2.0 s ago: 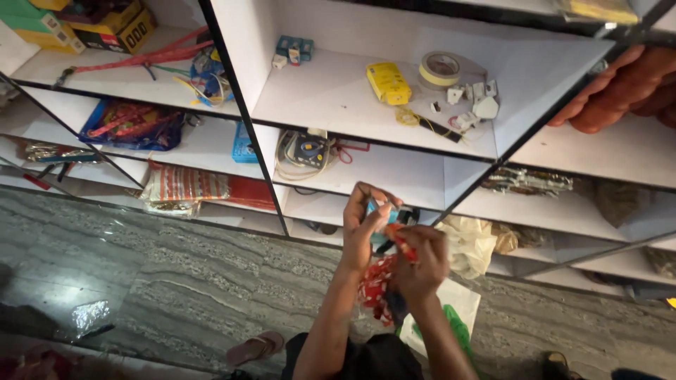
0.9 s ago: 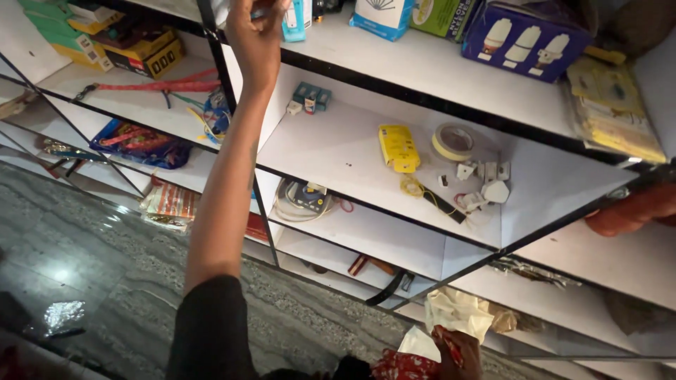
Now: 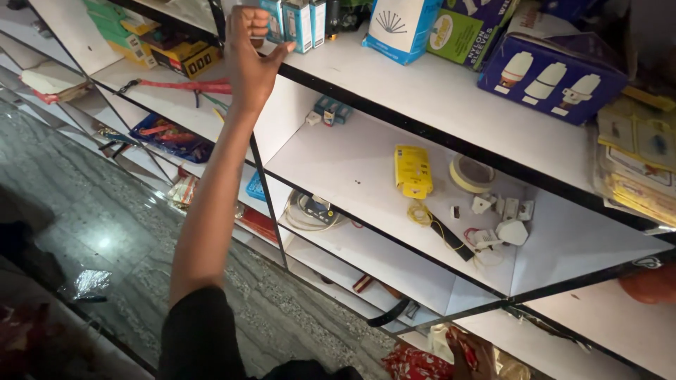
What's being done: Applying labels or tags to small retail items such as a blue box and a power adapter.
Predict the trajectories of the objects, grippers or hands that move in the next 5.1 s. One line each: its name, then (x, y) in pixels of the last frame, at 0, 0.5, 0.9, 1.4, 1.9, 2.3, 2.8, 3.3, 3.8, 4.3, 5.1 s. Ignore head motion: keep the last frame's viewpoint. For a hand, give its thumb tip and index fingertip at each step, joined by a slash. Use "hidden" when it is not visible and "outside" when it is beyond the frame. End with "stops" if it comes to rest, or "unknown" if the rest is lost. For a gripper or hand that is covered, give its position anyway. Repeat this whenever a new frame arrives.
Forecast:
small blue box: (271, 19) (224, 37) (379, 147) (379, 147) (379, 147) (379, 147) (379, 147) hidden hidden hidden hidden
white two-pin plug: (313, 118) (313, 118) (313, 118) (313, 118) (360, 184) (394, 230) (431, 281) outside outside outside outside
red patterned cloth: (423, 361) (426, 369) outside outside outside outside outside (438, 352) (417, 354) (423, 351) (420, 357)
left hand: (296, 41)/(266, 18) (242, 55)/(205, 37) (255, 116)/(230, 94) (349, 244)/(349, 215) (385, 204)/(378, 175) (370, 209)/(359, 189) (392, 240)/(396, 224) (445, 311)/(444, 288) (448, 328)/(448, 296) (441, 318)/(439, 287) (439, 318)/(439, 285)
right hand: (451, 336)/(456, 331) (447, 340)/(455, 333) (438, 355)/(448, 349) (432, 375)/(439, 371) outside/(441, 377) outside outside/(434, 378) (461, 316)/(467, 315) (462, 311)/(473, 311) (451, 321)/(453, 323) (442, 323)/(448, 326)

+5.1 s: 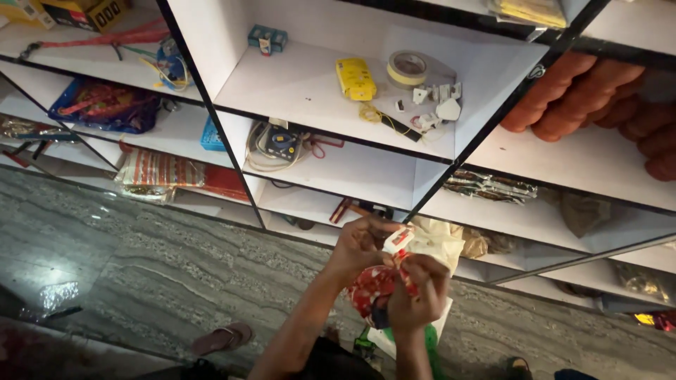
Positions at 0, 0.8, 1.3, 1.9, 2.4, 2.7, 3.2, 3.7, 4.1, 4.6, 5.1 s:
white two-pin plug: (398, 241) (398, 257) (401, 248) (393, 248) (376, 228) (372, 230) (380, 234) (386, 233) (386, 231) (392, 216) (404, 218)
red patterned cloth: (376, 292) (365, 304) (372, 313) (377, 298) (358, 307) (369, 294) (369, 295) (380, 287) (373, 283) (367, 278) (376, 279)
left hand: (396, 257)/(397, 229) (403, 272)/(413, 248) (405, 266)/(415, 238) (397, 265)/(399, 228) (384, 246)/(378, 218) (383, 249)/(375, 223) (389, 253)/(384, 224) (388, 245)/(395, 223) (383, 235)/(395, 220) (381, 224)/(388, 213) (395, 227)/(405, 204)
right hand: (398, 262)/(403, 263) (422, 263)/(423, 255) (422, 269)/(418, 264) (418, 258)/(418, 242) (401, 266)/(398, 258) (396, 259)/(400, 249) (418, 261)/(417, 259) (412, 251)/(412, 240) (405, 247)/(408, 248) (399, 239)/(397, 234) (404, 259)/(398, 240)

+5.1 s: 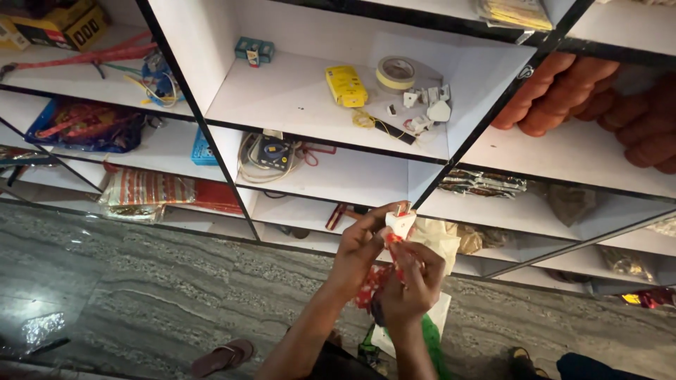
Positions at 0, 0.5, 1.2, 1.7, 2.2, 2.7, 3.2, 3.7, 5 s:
white two-pin plug: (400, 223) (399, 229) (401, 228) (400, 227) (402, 234) (404, 237) (402, 238) (402, 241) (401, 254)
red patterned cloth: (377, 285) (376, 288) (377, 290) (377, 298) (382, 297) (375, 303) (376, 294) (383, 300) (389, 298)
left hand: (392, 231)/(399, 207) (386, 234)/(396, 216) (390, 232)/(397, 214) (391, 238)/(395, 217) (390, 242)/(395, 221) (394, 245)/(400, 225) (392, 247)/(398, 225) (393, 253)/(396, 227) (407, 267)/(403, 237)
right hand: (402, 261)/(396, 244) (416, 253)/(409, 237) (413, 250)/(410, 239) (412, 261)/(408, 244) (420, 257)/(422, 239) (410, 263)/(412, 252) (406, 265)/(407, 255) (427, 254)/(429, 251) (427, 267)/(425, 266)

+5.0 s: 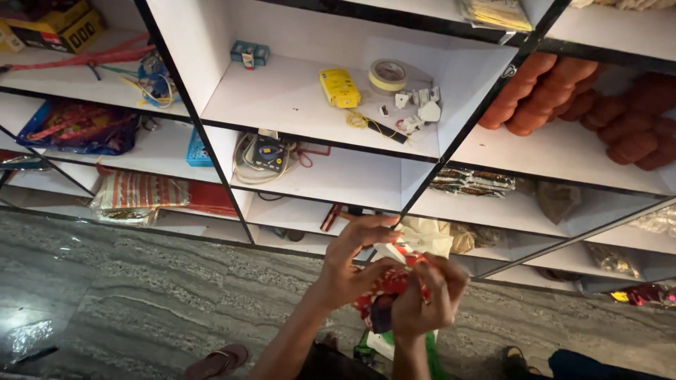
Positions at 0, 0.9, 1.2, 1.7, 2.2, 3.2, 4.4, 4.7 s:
white two-pin plug: (393, 251) (394, 244) (401, 233) (396, 233) stops
left hand: (399, 264)/(395, 234) (403, 255)/(399, 228) (390, 243)/(399, 217) (384, 241)/(392, 216) stops
right hand: (419, 265)/(417, 264) (413, 255)/(416, 250) (401, 257)/(403, 251) (416, 259)/(414, 242) (405, 257)/(403, 246) (401, 266)/(390, 259) (408, 250)/(402, 245) (406, 254)/(398, 246)

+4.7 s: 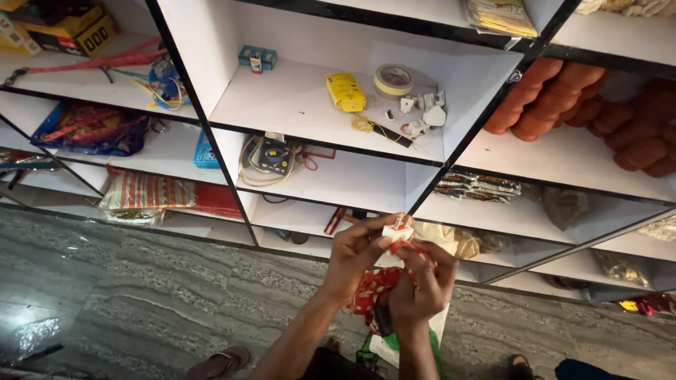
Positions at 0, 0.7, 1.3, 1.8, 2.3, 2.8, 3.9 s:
red patterned cloth: (376, 293) (374, 293) (372, 295) (367, 296) (374, 292) (366, 304) (377, 295)
left hand: (387, 243)/(393, 219) (387, 240)/(391, 217) (383, 242)/(387, 219) (377, 239)/(380, 217) (381, 241)/(385, 219) (377, 232)/(384, 213) (398, 246)/(401, 216)
right hand: (410, 255)/(403, 247) (406, 249)/(400, 248) (406, 257)/(396, 247) (399, 256)/(393, 245) (410, 251)/(406, 236) (394, 265)/(386, 251) (420, 241)/(417, 240)

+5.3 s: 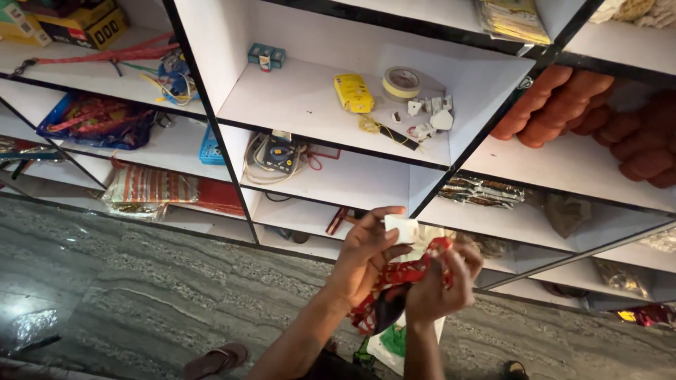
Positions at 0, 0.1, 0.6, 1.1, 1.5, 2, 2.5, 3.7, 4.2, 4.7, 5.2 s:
white two-pin plug: (400, 229) (407, 233) (401, 228) (403, 235) (403, 239) (399, 243) (391, 238) (397, 224) (388, 219) (396, 219) (393, 222)
left hand: (396, 234)/(400, 212) (403, 238)/(405, 220) (399, 237)/(397, 220) (403, 245)/(394, 221) (396, 244)/(392, 230) (396, 250)/(388, 233) (398, 247)/(378, 227) (388, 234)/(393, 209) (379, 224)/(383, 200) (382, 223)/(397, 199) (373, 225)/(395, 203)
right hand: (438, 250)/(441, 249) (423, 251)/(424, 251) (407, 260)/(400, 260) (436, 246)/(430, 252) (429, 241)/(429, 243) (431, 242)/(425, 238) (415, 248)/(416, 246) (413, 249)/(404, 242) (418, 252)/(412, 229) (412, 256)/(408, 239) (418, 242)/(420, 237)

